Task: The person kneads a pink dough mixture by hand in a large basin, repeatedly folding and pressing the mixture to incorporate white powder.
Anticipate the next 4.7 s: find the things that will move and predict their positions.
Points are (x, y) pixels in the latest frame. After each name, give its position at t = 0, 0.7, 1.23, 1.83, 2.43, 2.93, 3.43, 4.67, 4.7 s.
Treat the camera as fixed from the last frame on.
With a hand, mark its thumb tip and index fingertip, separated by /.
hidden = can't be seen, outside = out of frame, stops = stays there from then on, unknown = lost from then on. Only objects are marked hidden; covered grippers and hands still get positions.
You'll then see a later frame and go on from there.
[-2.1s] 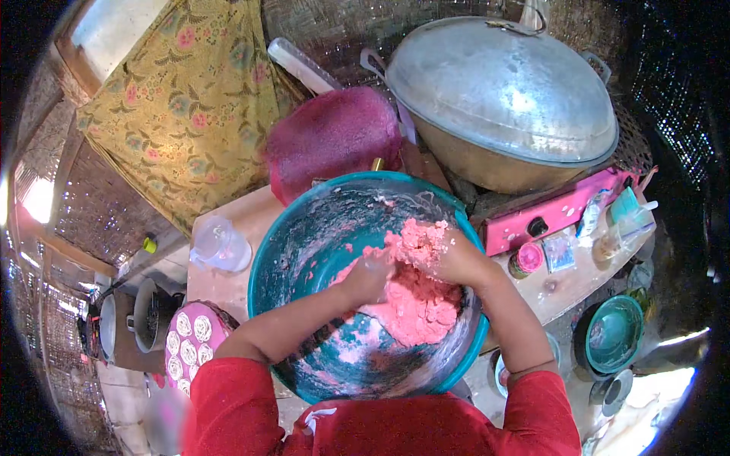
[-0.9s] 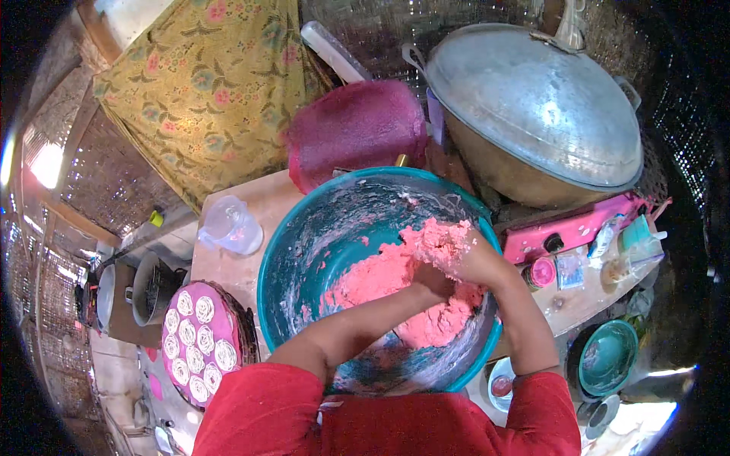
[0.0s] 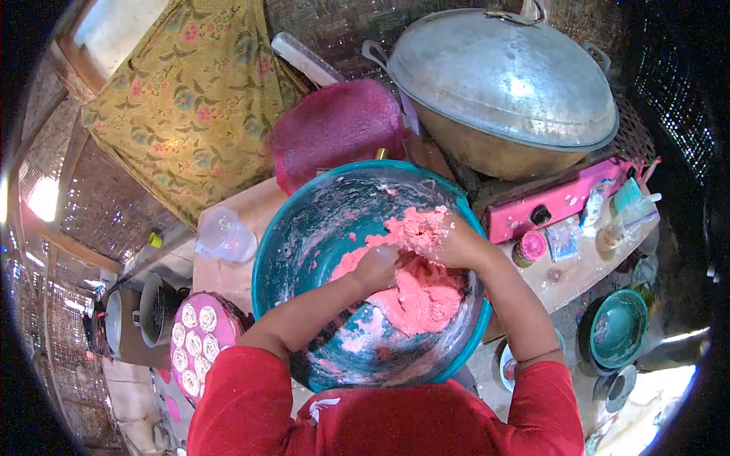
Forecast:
pink dough: (411, 282) (402, 280) (406, 278) (396, 276) (405, 278) (405, 275) (404, 275) (398, 285) (398, 285)
left hand: (394, 275)/(401, 257) (366, 297)/(384, 264) (375, 298)/(380, 284) (438, 268)/(442, 251) (391, 315)/(414, 293) (416, 276)/(419, 275) (366, 262)/(378, 245) (362, 264)/(370, 256) (361, 259)/(368, 251)
right hand: (410, 242)/(410, 237) (406, 243)/(407, 237) (414, 236)/(409, 230) (409, 240)/(411, 234) (406, 239)/(406, 235) (412, 233)/(416, 228) (417, 232)/(417, 226) (427, 248)/(430, 242) (429, 244)/(432, 238)

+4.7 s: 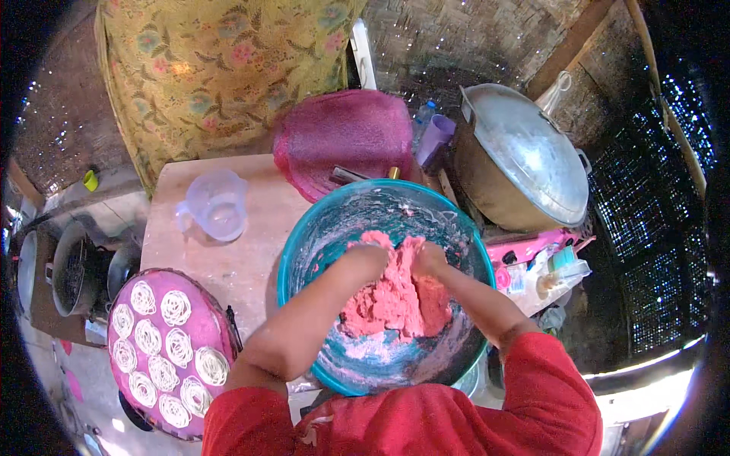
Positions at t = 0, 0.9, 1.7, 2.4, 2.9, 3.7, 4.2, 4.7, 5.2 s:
pink dough: (395, 294) (392, 290) (396, 295) (375, 287) (352, 292) (376, 293) (374, 303) (370, 293) (361, 292)
left hand: (382, 265)/(385, 259) (381, 248)/(380, 246) (417, 275)/(427, 259) (329, 307)/(326, 304) (339, 273)/(340, 262) (362, 265)/(364, 235) (393, 286)/(380, 259) (358, 289)/(371, 271) (347, 281)/(348, 272)
right hand: (420, 263)/(422, 258) (377, 286)/(379, 280) (427, 295)/(432, 296) (357, 317)/(364, 291) (367, 286)/(374, 282) (374, 333)/(367, 322) (394, 264)/(394, 264) (382, 278)/(378, 274) (373, 285)/(377, 268)

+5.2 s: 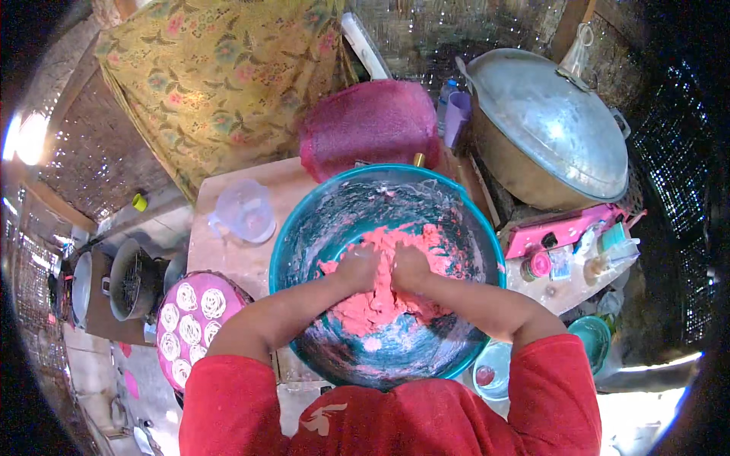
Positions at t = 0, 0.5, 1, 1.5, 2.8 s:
left hand: (370, 272)/(371, 263) (374, 274)/(376, 256) (369, 242)/(373, 221) (369, 237)/(379, 222) (372, 237)/(369, 226)
right hand: (397, 275)/(401, 257) (420, 255)/(421, 248) (427, 252)/(425, 255) (414, 286)/(412, 301) (409, 325)/(398, 288)

